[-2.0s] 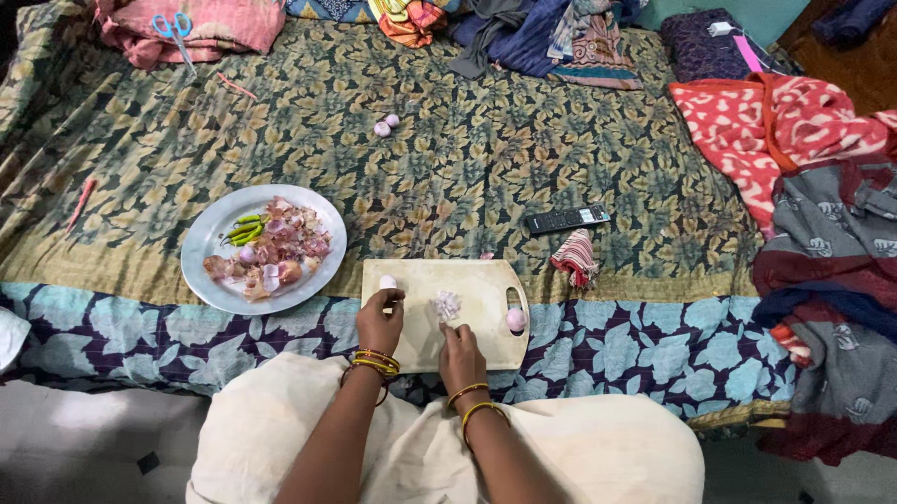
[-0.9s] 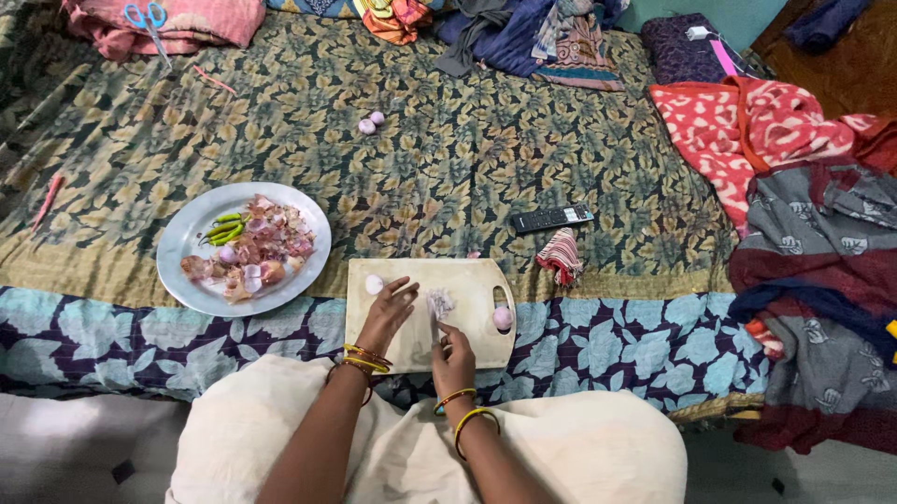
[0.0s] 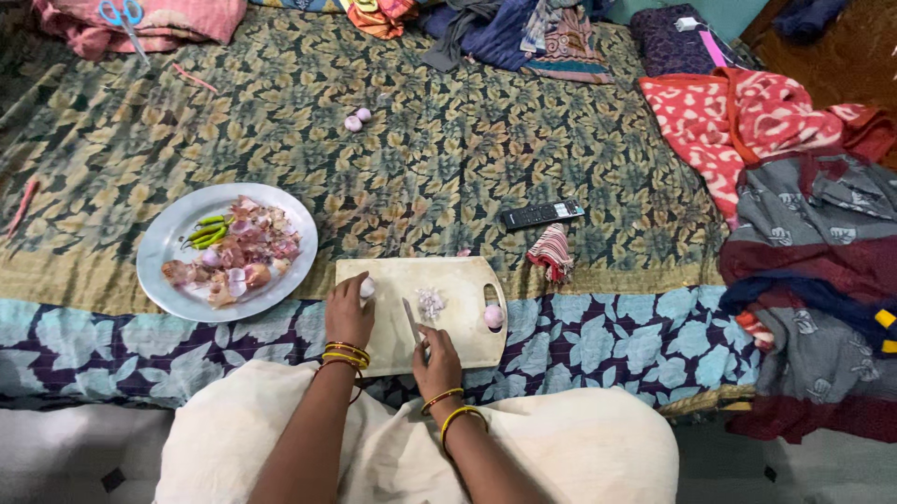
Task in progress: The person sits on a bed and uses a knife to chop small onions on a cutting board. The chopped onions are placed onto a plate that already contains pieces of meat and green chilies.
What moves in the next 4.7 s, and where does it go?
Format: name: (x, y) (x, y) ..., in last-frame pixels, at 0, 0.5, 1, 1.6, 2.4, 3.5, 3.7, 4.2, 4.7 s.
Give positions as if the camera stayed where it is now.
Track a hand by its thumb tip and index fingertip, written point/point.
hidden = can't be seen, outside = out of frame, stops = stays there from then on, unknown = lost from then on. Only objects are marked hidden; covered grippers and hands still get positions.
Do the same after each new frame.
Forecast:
small peeled purple onion: (366, 287) (380, 289) (384, 306) (393, 314) stops
left hand: (369, 301)/(366, 273) (366, 290)/(379, 289) (382, 315)/(366, 299) (399, 325)/(389, 311) (392, 321)/(385, 313) (397, 314)/(400, 303) (401, 318)/(399, 305) (397, 321)/(396, 309) (395, 321)/(396, 313)

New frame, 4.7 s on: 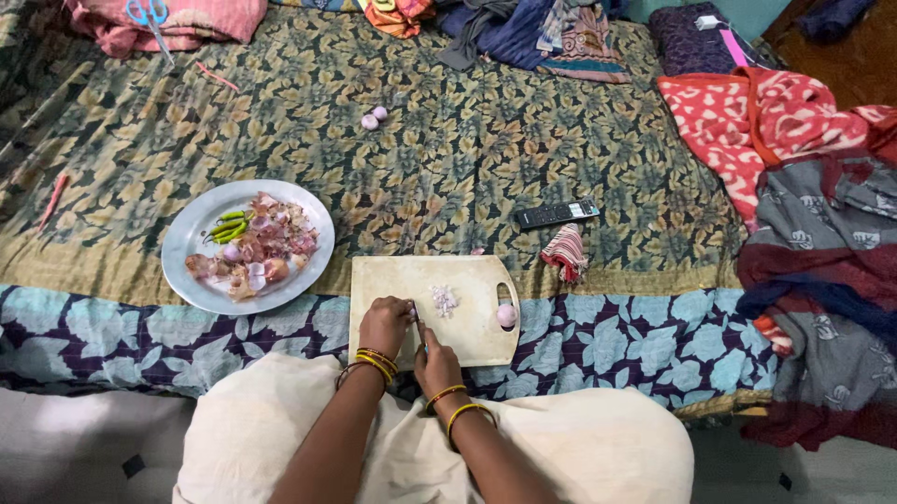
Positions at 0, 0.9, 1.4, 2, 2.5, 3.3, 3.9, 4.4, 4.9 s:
knife with blue handle: (421, 330) (448, 334) (449, 328) (432, 334) (452, 325) (421, 328) stops
small peeled purple onion: (409, 312) (389, 306) (378, 302) stops
small onion slice: hidden (421, 325) (421, 322) (386, 296) (405, 312) (408, 314) hidden hidden hidden
left hand: (407, 317)/(409, 308) (404, 315)/(410, 309) (424, 331)/(424, 321) (389, 296)/(386, 289) (411, 312)/(408, 307) (412, 315)/(406, 314) stops
right hand: (422, 348)/(423, 327) (442, 343)/(450, 319) (444, 338)/(454, 315) (448, 347)/(446, 339) (451, 336)/(455, 326) (427, 356)/(424, 329) (429, 358)/(429, 330) (424, 355)/(424, 330) (423, 355)/(421, 331)

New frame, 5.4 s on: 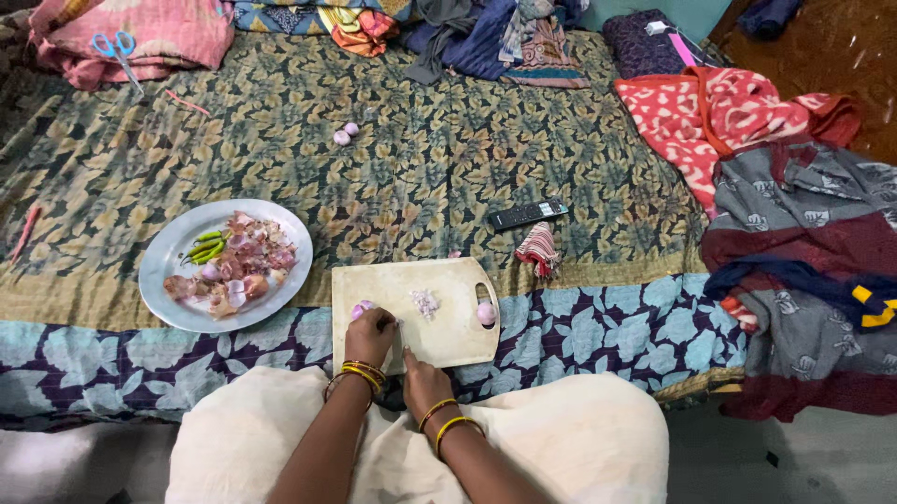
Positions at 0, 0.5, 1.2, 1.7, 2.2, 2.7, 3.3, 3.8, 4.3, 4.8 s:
knife with blue handle: (405, 346) (422, 336) (443, 317) (453, 315) (448, 315) (418, 339) (428, 325) (412, 329) (410, 331) (410, 339)
small onion slice: (395, 323) (397, 320) (421, 329) (416, 331) (386, 304) (370, 299) (396, 322) stops
left hand: (391, 322)/(389, 318) (396, 319)/(393, 312) (415, 333)/(420, 332) (410, 325)/(418, 329) (382, 306)/(388, 302) (368, 302)/(371, 296) (399, 322)/(398, 315) (398, 323)/(397, 319) stops
right hand: (410, 374)/(406, 348) (420, 351)/(424, 331) (429, 330)/(432, 326) (441, 323)/(438, 322) (434, 327)/(435, 323) (433, 347)/(434, 341) (433, 339)/(437, 332) (421, 346)/(420, 331) (417, 346)/(414, 335) (418, 359)/(417, 344)

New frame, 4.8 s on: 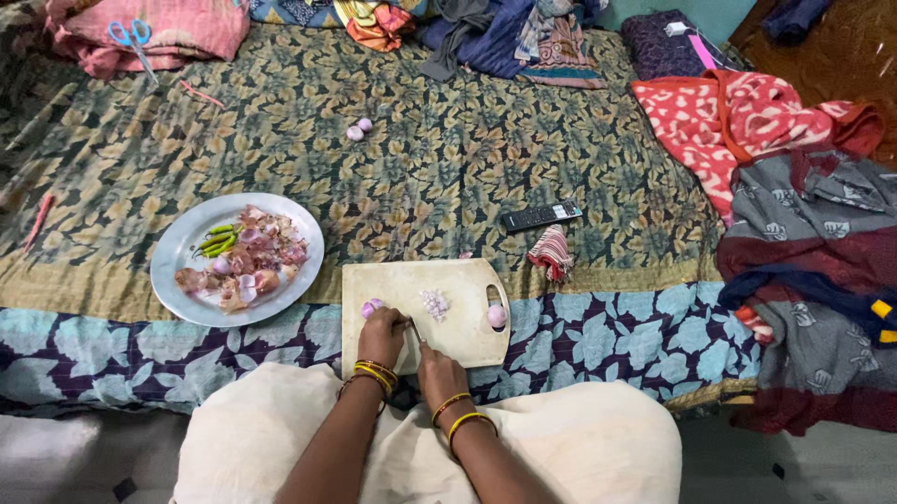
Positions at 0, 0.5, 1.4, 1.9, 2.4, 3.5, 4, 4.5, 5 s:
knife with blue handle: (418, 337) (413, 331) (410, 341) (410, 331) (412, 335) (428, 327) (433, 324) (419, 332) (416, 332)
right hand: (426, 357)/(424, 343) (420, 354)/(418, 336) (422, 370)/(418, 349) (418, 355)/(416, 339) (423, 364)/(418, 339) (434, 344)/(435, 325) (439, 338)/(439, 322) (426, 349)/(428, 340) (422, 351)/(423, 346)

